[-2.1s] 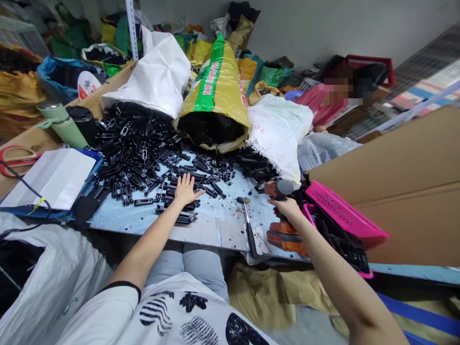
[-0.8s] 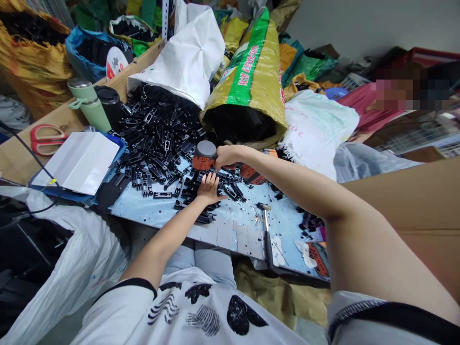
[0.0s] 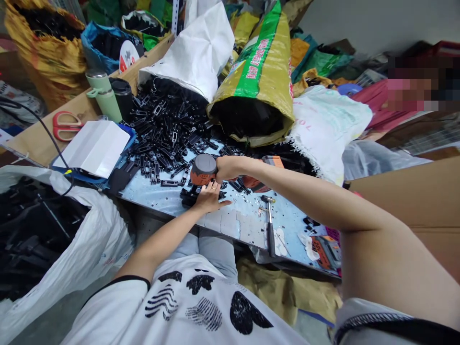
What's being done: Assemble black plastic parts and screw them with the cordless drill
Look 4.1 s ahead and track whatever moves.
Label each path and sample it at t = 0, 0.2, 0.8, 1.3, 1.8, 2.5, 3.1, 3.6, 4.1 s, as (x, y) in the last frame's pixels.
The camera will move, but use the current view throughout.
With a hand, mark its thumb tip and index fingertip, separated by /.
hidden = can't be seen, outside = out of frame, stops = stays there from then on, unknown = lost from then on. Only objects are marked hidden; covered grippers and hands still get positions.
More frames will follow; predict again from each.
orange and grey cordless drill: (229, 172) (226, 179) (257, 165) (277, 156) (276, 167) (268, 185) (266, 201) (343, 227) (347, 233)
left hand: (231, 200)/(221, 182) (230, 201)/(221, 183) (213, 215)/(215, 192) (214, 212)/(214, 191) (215, 209)/(212, 188) (215, 209)/(212, 189) (214, 209)/(212, 189) (218, 207)/(216, 203) (219, 207)/(216, 205)

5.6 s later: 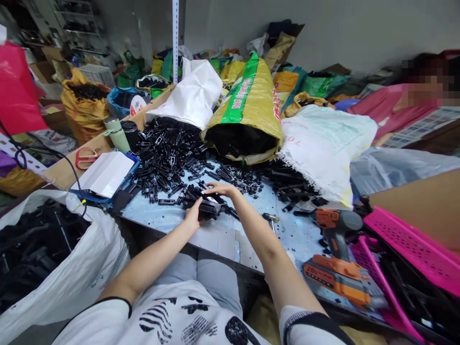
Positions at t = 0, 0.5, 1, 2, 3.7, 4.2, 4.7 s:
bunch of black plastic assemblies: (205, 204) (180, 219) (17, 245) (50, 259) hidden hidden hidden
left hand: (201, 196)/(200, 202) (173, 209)/(174, 205) (29, 246)/(13, 221) (138, 225)/(137, 212) (187, 188)/(182, 179) stops
right hand: (203, 194)/(203, 188) (179, 212)/(185, 195) unknown

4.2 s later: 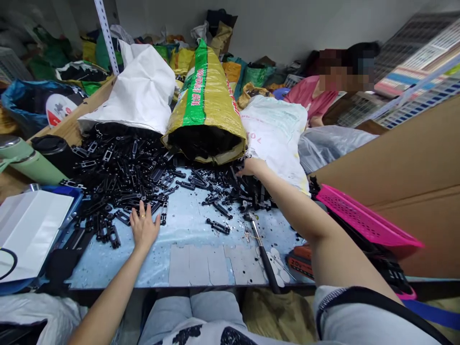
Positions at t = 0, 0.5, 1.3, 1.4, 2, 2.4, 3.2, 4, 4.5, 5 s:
black plastic channel piece: hidden hidden hidden hidden hidden hidden hidden (192, 182) (212, 238) (208, 260)
short black plastic link: hidden hidden hidden hidden hidden hidden (177, 242) (187, 249) (192, 228) (194, 247)
left hand: (158, 215)/(149, 203) (158, 214)/(150, 203) (158, 214)/(150, 203) (158, 214)/(151, 203) (158, 214)/(150, 203) (156, 217)/(152, 207) (174, 251)/(175, 250) (188, 256)/(190, 246) (192, 229)/(193, 221) unknown
right hand: (234, 174)/(241, 166) (221, 144)/(225, 141) (220, 121)/(222, 129) (212, 129)/(215, 134) (192, 148)/(196, 139) (195, 180)/(192, 175) (158, 176)/(157, 176) (196, 199)/(198, 188) (209, 248)/(205, 230) (205, 249)/(194, 231)

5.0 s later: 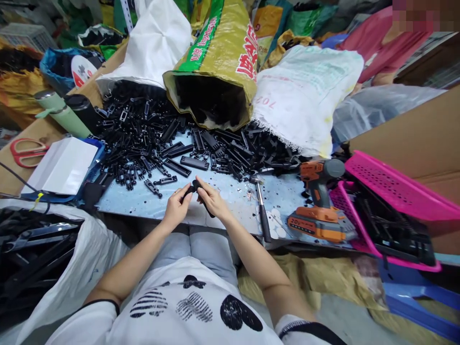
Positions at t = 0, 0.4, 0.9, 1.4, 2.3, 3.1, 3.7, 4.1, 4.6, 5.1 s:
black plastic channel piece: (204, 198) (211, 207) (211, 201) (204, 199) (200, 206) (204, 207) (202, 205) (218, 202) stops
short black plastic link: (194, 190) (192, 202) (199, 201) (193, 198) (176, 205) (176, 206) (174, 206) (190, 199) hidden hidden
long black plastic arm: hidden hidden hidden hidden (262, 146) (211, 218) (209, 214) (217, 214) (232, 215) (232, 215)
right hand: (201, 187)/(195, 177) (203, 199)/(197, 185) (205, 203)/(204, 185) (198, 201)/(197, 186) (259, 157)/(264, 154) (213, 222)/(219, 218) (215, 216)/(219, 211) (227, 214)/(230, 211) (248, 181)/(246, 178) (248, 193)/(247, 190)

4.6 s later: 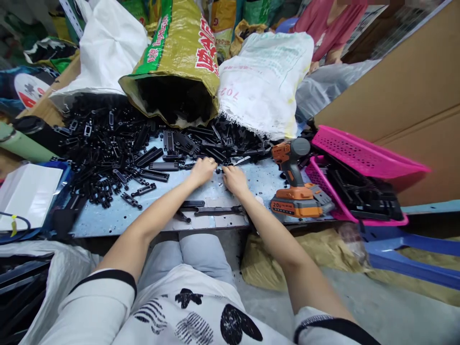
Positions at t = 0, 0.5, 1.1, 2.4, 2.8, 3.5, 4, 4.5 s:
black plastic channel piece: (192, 204) (192, 204) (192, 204) (187, 205) (183, 210) (184, 220) (164, 183) (164, 183)
long black plastic arm: (218, 211) (218, 211) (208, 213) (204, 211) (203, 213) (198, 222) (166, 186) (166, 186)
black plastic channel piece: hidden hidden hidden hidden hidden hidden (179, 144) (186, 184)
left hand: (206, 166)/(208, 165) (212, 174)/(218, 171) (179, 187)/(182, 185) (192, 212)/(191, 198) (184, 208)/(178, 212) (181, 228)/(188, 207) (146, 176)/(151, 172) (141, 191)/(143, 186)
right hand: (225, 174)/(223, 171) (227, 186)/(226, 183) (207, 203)/(204, 203) (206, 214)/(208, 202) (205, 221)/(218, 210) (179, 188)/(174, 180) (178, 141)/(182, 140) (190, 189)/(186, 177)

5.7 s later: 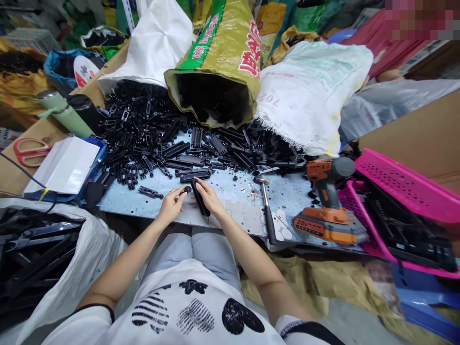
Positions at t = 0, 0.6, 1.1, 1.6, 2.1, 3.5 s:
black plastic channel piece: (200, 196) (201, 203) (202, 206) (202, 204) (198, 206) (202, 207)
short black plastic link: (183, 193) (189, 197) (187, 196) (179, 204) (178, 206) (188, 213)
long black plastic arm: hidden hidden (248, 139) (237, 174) (220, 219) (232, 214)
left hand: (186, 193)/(187, 185) (190, 195)/(193, 183) (198, 207)/(209, 201) (212, 195)/(214, 179) (207, 208)/(210, 205) (209, 181)/(208, 181)
right hand: (193, 185)/(191, 178) (198, 196)/(194, 180) (243, 153)/(247, 144) (248, 171)/(245, 156) (223, 221)/(227, 216) (237, 170)/(236, 167)

